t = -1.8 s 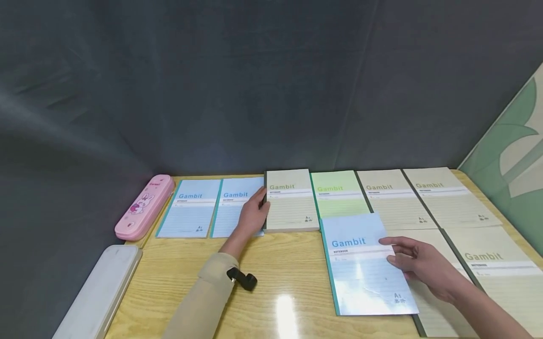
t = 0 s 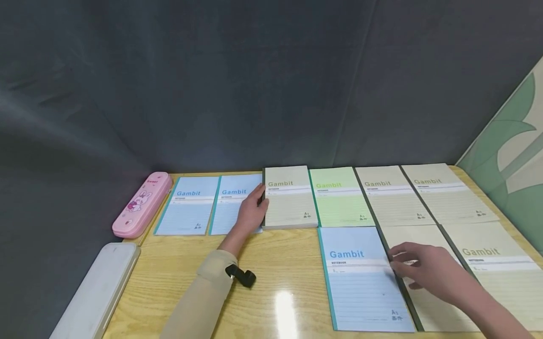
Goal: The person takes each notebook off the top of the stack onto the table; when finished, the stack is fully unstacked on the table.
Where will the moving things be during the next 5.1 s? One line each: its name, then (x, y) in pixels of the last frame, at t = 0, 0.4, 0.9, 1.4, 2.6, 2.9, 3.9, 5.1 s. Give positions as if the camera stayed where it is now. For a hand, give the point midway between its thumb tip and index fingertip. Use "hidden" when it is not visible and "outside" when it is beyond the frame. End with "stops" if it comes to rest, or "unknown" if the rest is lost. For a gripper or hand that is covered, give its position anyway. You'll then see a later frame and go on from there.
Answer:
beige Gambit notebook: (288, 196) (288, 196) (288, 196) (288, 196) (288, 196) (289, 196) (278, 207) (279, 259)
right hand: (395, 260) (370, 237) (323, 205) (311, 191) stops

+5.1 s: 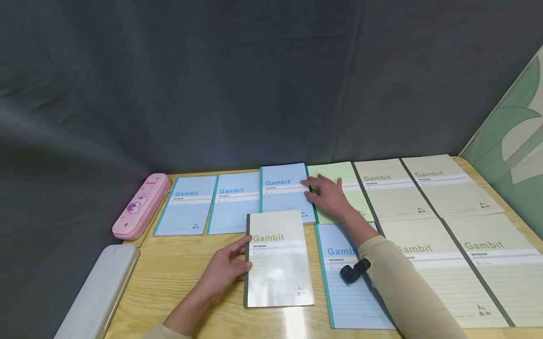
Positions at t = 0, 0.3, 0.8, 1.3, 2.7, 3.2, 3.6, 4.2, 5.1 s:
beige Gambit notebook: (277, 257) (282, 266) (292, 275) stops
blue Gambit notebook: (286, 193) (286, 193) (286, 193) (286, 193) (286, 193) (286, 193) (286, 195) (285, 193) (264, 197)
left hand: (258, 250) (261, 258) (269, 266) (272, 266) (264, 205) (267, 194) (270, 191) (269, 187) (249, 192)

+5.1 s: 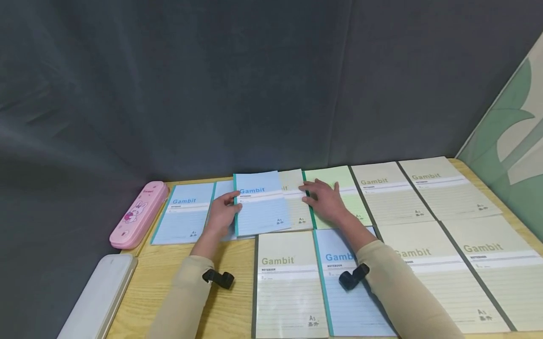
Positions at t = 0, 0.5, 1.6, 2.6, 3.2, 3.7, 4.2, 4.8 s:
blue Gambit notebook: (261, 202) (243, 212) (223, 264) (221, 284) stops
left hand: (246, 197) (227, 210) (208, 257) (206, 276) (207, 273) (210, 267) (246, 225) (261, 199)

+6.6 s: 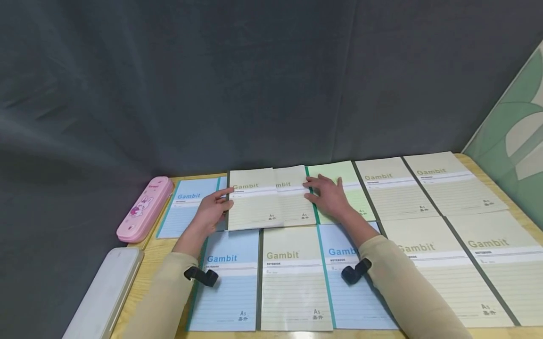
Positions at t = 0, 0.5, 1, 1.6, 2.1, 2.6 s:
beige Gambit notebook: (254, 199) (228, 221) (208, 242) (183, 265) (167, 274) (163, 278)
left hand: (239, 195) (213, 216) (196, 237) (171, 259) (158, 267) (154, 271)

